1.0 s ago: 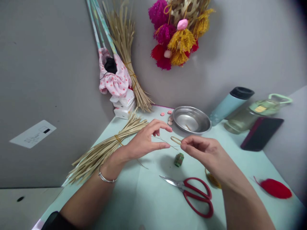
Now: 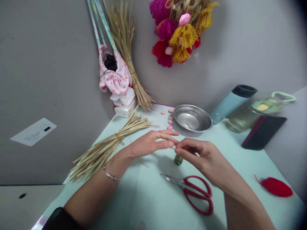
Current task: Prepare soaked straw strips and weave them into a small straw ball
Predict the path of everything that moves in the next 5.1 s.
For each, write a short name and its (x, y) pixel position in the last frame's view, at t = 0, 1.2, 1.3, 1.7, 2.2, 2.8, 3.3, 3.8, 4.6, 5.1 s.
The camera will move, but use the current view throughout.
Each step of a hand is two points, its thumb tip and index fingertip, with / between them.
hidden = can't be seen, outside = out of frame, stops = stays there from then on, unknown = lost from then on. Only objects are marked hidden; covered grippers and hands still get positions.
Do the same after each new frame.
small looped straw strip: (174, 146) (181, 133) (181, 134) (177, 142) (178, 139) (183, 134) (178, 140) (180, 138) (182, 131) (177, 138)
left hand: (176, 146)/(183, 147) (180, 139)/(178, 128) (183, 143)/(181, 129) (178, 147)/(175, 152) (181, 140)/(182, 141) (185, 144)/(184, 129) (177, 145)/(183, 145) (181, 143)/(184, 142) (174, 133)/(178, 130) (178, 145)/(173, 150)
right hand: (176, 148)/(178, 157) (186, 136)/(187, 143) (184, 138)/(185, 146) (177, 142)/(179, 151) (179, 144)/(181, 153) (188, 136)/(188, 143) (182, 143)/(184, 152) (180, 143)/(180, 152) (182, 136)/(184, 145) (178, 143)/(178, 151)

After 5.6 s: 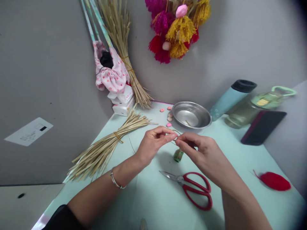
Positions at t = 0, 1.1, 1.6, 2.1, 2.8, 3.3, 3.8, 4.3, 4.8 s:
small looped straw strip: (176, 135) (174, 135) (176, 135) (180, 130) (174, 136) (175, 136) (175, 134) (179, 127) (174, 135)
left hand: (176, 135)/(176, 137) (176, 143)/(173, 146) (177, 137)/(176, 137) (183, 145)/(181, 146) (178, 142)/(170, 144) (177, 136)/(177, 137) (174, 133)/(176, 134) (176, 134)/(177, 125) (176, 141)/(174, 143)
right hand: (177, 139)/(178, 150) (176, 139)/(177, 147) (175, 140)/(177, 150) (183, 134)/(182, 141) (175, 139)/(174, 148) (176, 140)/(177, 151) (178, 136)/(180, 146) (182, 131)/(182, 138) (178, 138)/(177, 146)

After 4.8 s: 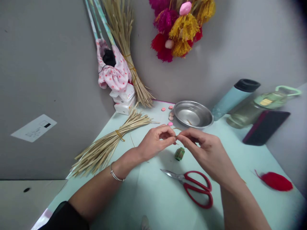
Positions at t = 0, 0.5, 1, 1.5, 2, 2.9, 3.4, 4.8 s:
small looped straw strip: (176, 134) (185, 148) (182, 177) (171, 203) (172, 211) (173, 178) (169, 176) (169, 184)
left hand: (178, 139)/(176, 141) (187, 148)/(186, 147) (185, 171)/(186, 171) (174, 201)/(177, 201) (173, 212)/(174, 213) (172, 178)/(168, 178) (171, 175)/(165, 178) (174, 181)/(167, 172)
right hand: (180, 136)/(179, 144) (180, 149)/(182, 160) (182, 177)/(189, 188) (177, 208)/(180, 219) (174, 209)/(177, 223) (176, 185)/(179, 184) (178, 189)/(175, 194) (172, 181)/(174, 185)

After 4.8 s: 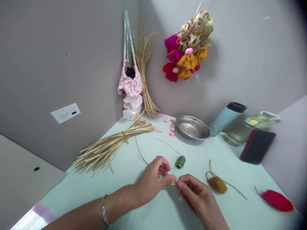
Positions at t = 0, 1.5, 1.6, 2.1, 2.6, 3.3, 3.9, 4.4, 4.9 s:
small looped straw strip: (171, 184) (173, 185) (173, 187) (169, 192) (163, 177) (170, 186) (169, 186) (173, 188) (169, 190)
left hand: (177, 180)/(170, 173) (174, 175)/(174, 174) (175, 178)/(175, 176) (178, 179)/(178, 180) (167, 161)/(163, 164) (179, 178)/(175, 181) (177, 176)/(175, 177) (180, 185)/(178, 188) (179, 181)/(178, 182)
right hand: (175, 181)/(176, 188) (179, 185)/(183, 190) (180, 184)/(182, 191) (183, 188)/(176, 185) (181, 188)/(176, 193) (177, 182)/(176, 190) (177, 183)/(176, 188) (177, 185)/(183, 190) (182, 187)/(177, 186)

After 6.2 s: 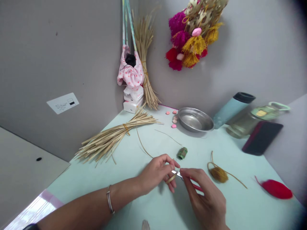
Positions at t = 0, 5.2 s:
left hand: (179, 164)/(175, 169) (136, 143)/(134, 146)
right hand: (186, 176)/(180, 175) (232, 178)/(232, 165)

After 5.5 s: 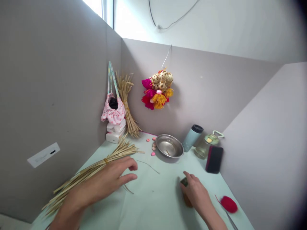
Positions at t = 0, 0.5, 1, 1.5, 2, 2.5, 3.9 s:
green thread spool: (184, 182) (182, 169) (199, 160) (216, 161) hidden hidden (205, 181)
red-handled scissors: (232, 222) (232, 222) (167, 197) (170, 197) (169, 177) (162, 166) (162, 166)
mustard-yellow yarn ball: (187, 200) (187, 200) (187, 200) (187, 200) (187, 200) (187, 200) (135, 165)
left hand: (136, 175)/(136, 173) (178, 177)/(176, 163) (166, 177)/(168, 180) (157, 188)/(162, 185) (155, 176)/(160, 176) (181, 196)/(183, 177) (136, 161)/(139, 162)
right hand: (184, 182)/(183, 173) (184, 175)/(186, 157) (205, 157)/(195, 154) (224, 160)/(210, 157) unknown

